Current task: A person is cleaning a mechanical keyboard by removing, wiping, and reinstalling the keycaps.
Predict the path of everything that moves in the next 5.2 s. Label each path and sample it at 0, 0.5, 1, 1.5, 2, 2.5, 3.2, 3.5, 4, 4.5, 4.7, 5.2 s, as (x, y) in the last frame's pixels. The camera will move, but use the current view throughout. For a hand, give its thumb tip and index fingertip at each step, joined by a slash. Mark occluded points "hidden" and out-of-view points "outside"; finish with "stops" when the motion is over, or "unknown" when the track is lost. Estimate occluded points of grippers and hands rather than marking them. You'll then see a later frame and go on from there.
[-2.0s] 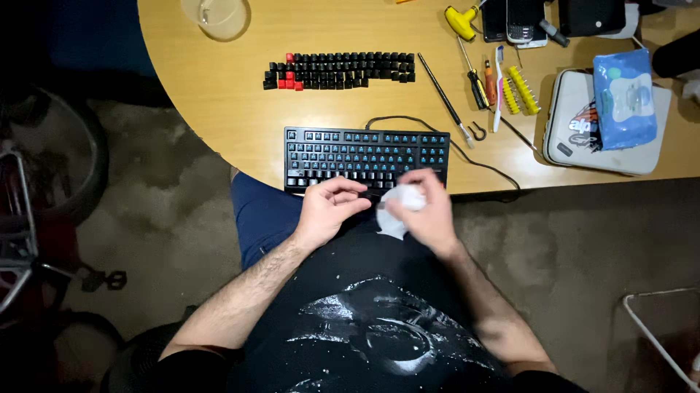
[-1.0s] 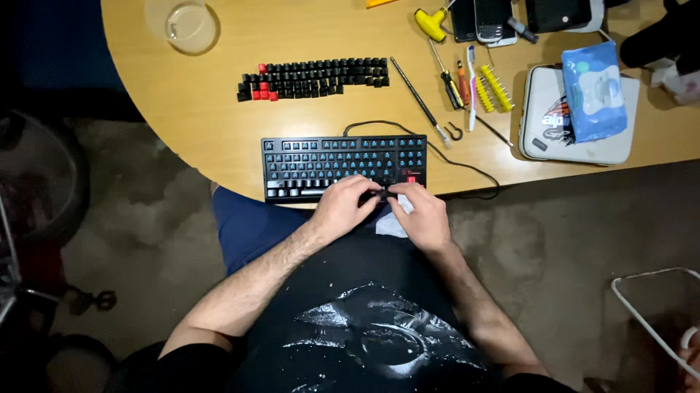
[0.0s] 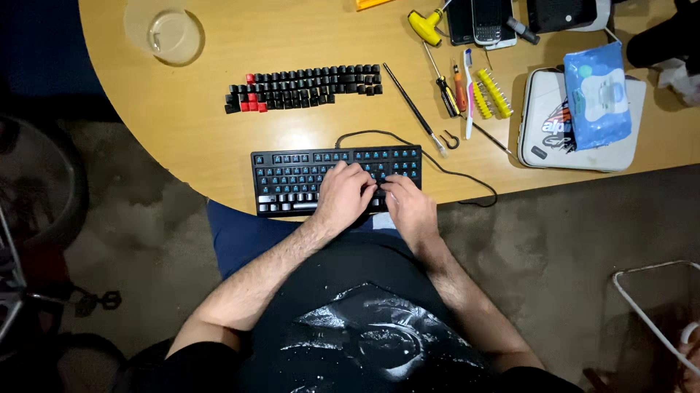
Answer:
white wet wipe: (383, 221) (381, 224) (361, 217) (355, 229) (362, 211) (382, 216) (388, 213) (389, 211) (372, 229) (374, 243) (380, 231) (371, 222)
black keycap: hidden hidden hidden (336, 106) (351, 122) (378, 138) (382, 156) (378, 173) (370, 203) (362, 237) (371, 229) (364, 223)
left hand: (375, 188)/(370, 186) (372, 189)/(369, 184) (354, 174)/(350, 170) (345, 126)/(339, 108) (346, 131)/(341, 132) (377, 143)/(377, 134) (383, 163)/(378, 157) (387, 222)/(387, 215) (366, 233)/(373, 223) (377, 252)/(362, 219) (378, 239)/(360, 226) (368, 225)/(365, 219)
right hand: (388, 192)/(383, 189) (387, 197)/(380, 190) (364, 216)/(367, 183) (349, 224)/(354, 220) (385, 194)/(383, 192) (406, 192)/(400, 198) (404, 202)/(408, 206) (400, 200)/(404, 205) (367, 224)/(367, 217) (363, 239)/(368, 228) (374, 219)/(374, 216) (378, 217)/(375, 211)

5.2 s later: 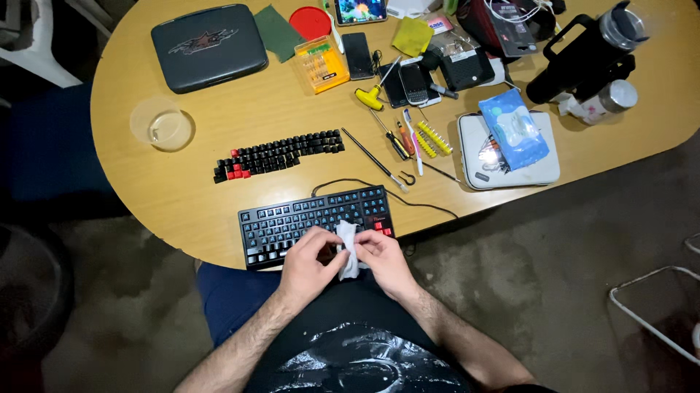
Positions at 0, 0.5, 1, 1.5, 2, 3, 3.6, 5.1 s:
white wet wipe: (348, 249) (348, 254) (362, 242) (349, 253) (345, 254) (344, 256) (344, 255) (338, 260)
right hand: (354, 247)/(351, 241) (343, 266)/(349, 251) (377, 226)/(370, 226) (344, 252)/(340, 231) (341, 249)/(346, 246) (341, 249)/(348, 246) (334, 250)/(338, 241) (344, 243)/(340, 239)

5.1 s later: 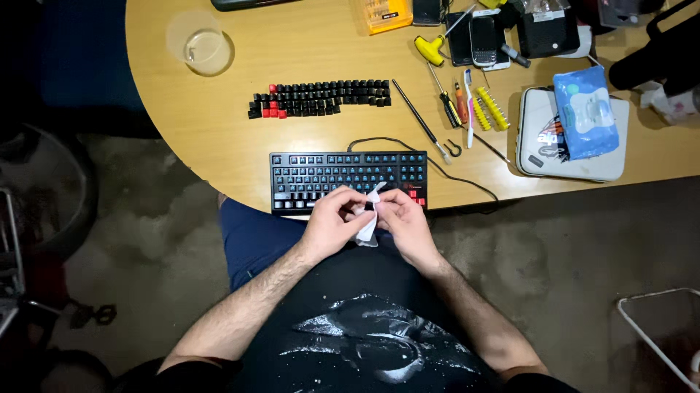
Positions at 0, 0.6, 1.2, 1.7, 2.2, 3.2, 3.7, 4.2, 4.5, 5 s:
white wet wipe: (369, 221) (379, 233) (379, 231) (380, 224) (378, 232) (382, 228) stops
black keycap: (369, 205) (369, 204) (371, 217) (375, 215) (376, 212) (376, 192) (381, 188) stops
left hand: (370, 214)/(367, 201) (365, 207)/(369, 206) (365, 214)/(372, 226) (372, 223)/(373, 225) (370, 218)/(376, 206) (374, 205)/(376, 193) (373, 195)/(373, 185) stops
right hand: (378, 204)/(374, 199) (378, 209)/(385, 191) (372, 227)/(377, 210) (375, 228)/(376, 214) (382, 222)/(375, 206) (379, 207)/(380, 192) (386, 199)/(384, 190) (386, 205)/(383, 196) (380, 207)/(378, 189) (379, 208)/(376, 191)

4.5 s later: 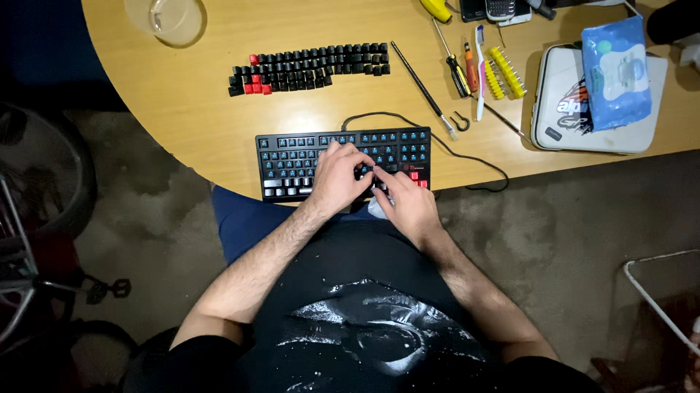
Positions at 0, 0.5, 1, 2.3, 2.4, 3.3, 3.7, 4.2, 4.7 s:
white wet wipe: (376, 207) (377, 210) (378, 205) (456, 187) (457, 185) (456, 186) hidden hidden hidden
black keycap puller: (460, 121) (460, 121) (460, 121) (462, 119) (459, 120) (462, 121) (395, 166) (376, 177) (375, 175)
left hand: (371, 176)/(371, 167) (367, 176)/(370, 166) (349, 169)/(354, 161) (362, 176)/(360, 159) (364, 180)/(362, 161) (364, 180)/(363, 166) (370, 182)/(369, 163) (371, 183)/(369, 167) (371, 180)/(364, 168)
right hand: (377, 191)/(374, 171) (375, 192)/(373, 174) (368, 198)/(373, 173) (463, 123)/(469, 118) (461, 125)/(468, 122) (458, 128)/(466, 128) (398, 164)/(400, 163) (380, 179)/(385, 181) (365, 173)/(372, 173)

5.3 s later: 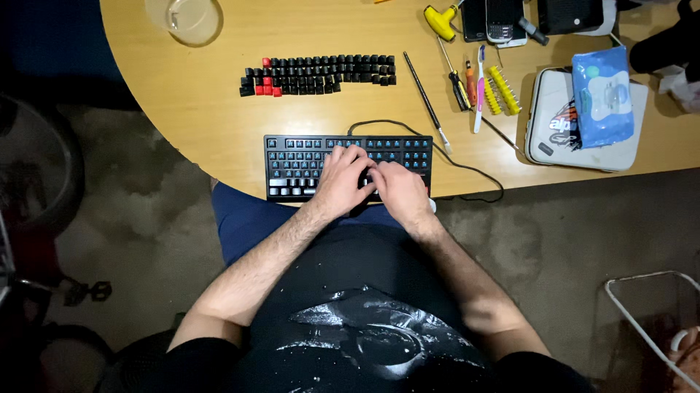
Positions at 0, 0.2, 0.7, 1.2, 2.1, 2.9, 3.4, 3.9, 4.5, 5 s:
white wet wipe: (432, 205) (432, 206) (431, 208) (432, 209) hidden hidden (392, 208) (390, 216) (396, 216) (396, 216)
black keycap puller: (379, 175) (378, 174) (377, 179) (376, 183) hidden hidden hidden (378, 191) (400, 178) (406, 177)
left hand: (373, 187)/(372, 170) (374, 187)/(373, 169) (372, 186)/(373, 169) (371, 179)/(370, 175) (369, 183)/(371, 171) (373, 185)/(373, 174) (372, 195)/(373, 181) (373, 203)/(371, 192) (378, 195)/(379, 187) (373, 178)/(374, 159)
right hand: (371, 173)/(379, 177) (380, 174)/(391, 184) (371, 189)/(382, 191) (373, 189)/(384, 194) (372, 171)/(381, 178) (377, 172)/(386, 188) (379, 181)/(380, 195) (381, 182)/(380, 194) (381, 185)/(403, 183) (391, 181)/(408, 183)

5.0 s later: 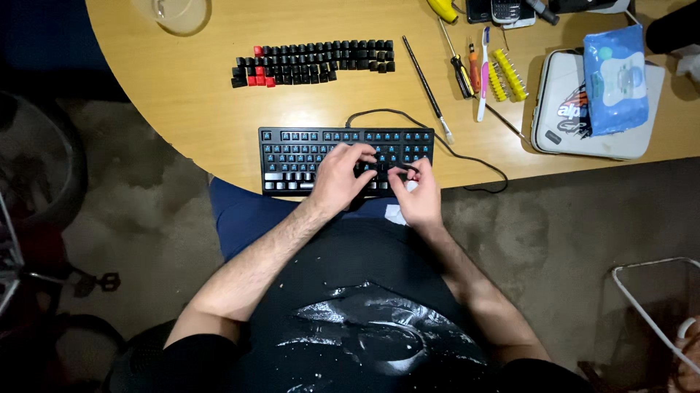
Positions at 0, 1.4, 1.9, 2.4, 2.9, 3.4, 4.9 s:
white wet wipe: (397, 211) hidden (390, 194) (390, 212) (418, 204) (444, 190) (375, 184)
black keycap puller: (407, 170) hidden (377, 177) (388, 175) (439, 134) (458, 119) (453, 125)
left hand: (373, 172)/(373, 153) (370, 173)/(378, 153) (356, 169)/(359, 151) (391, 219)/(386, 212) (392, 219)/(398, 204) (381, 227)/(385, 217) (365, 206)/(365, 196)
right hand: (391, 175)/(409, 176) (381, 194)/(379, 185) (372, 184)/(378, 177) (397, 171)/(383, 169) (434, 138)/(432, 139) (450, 129)/(454, 131) (381, 187)/(375, 177)

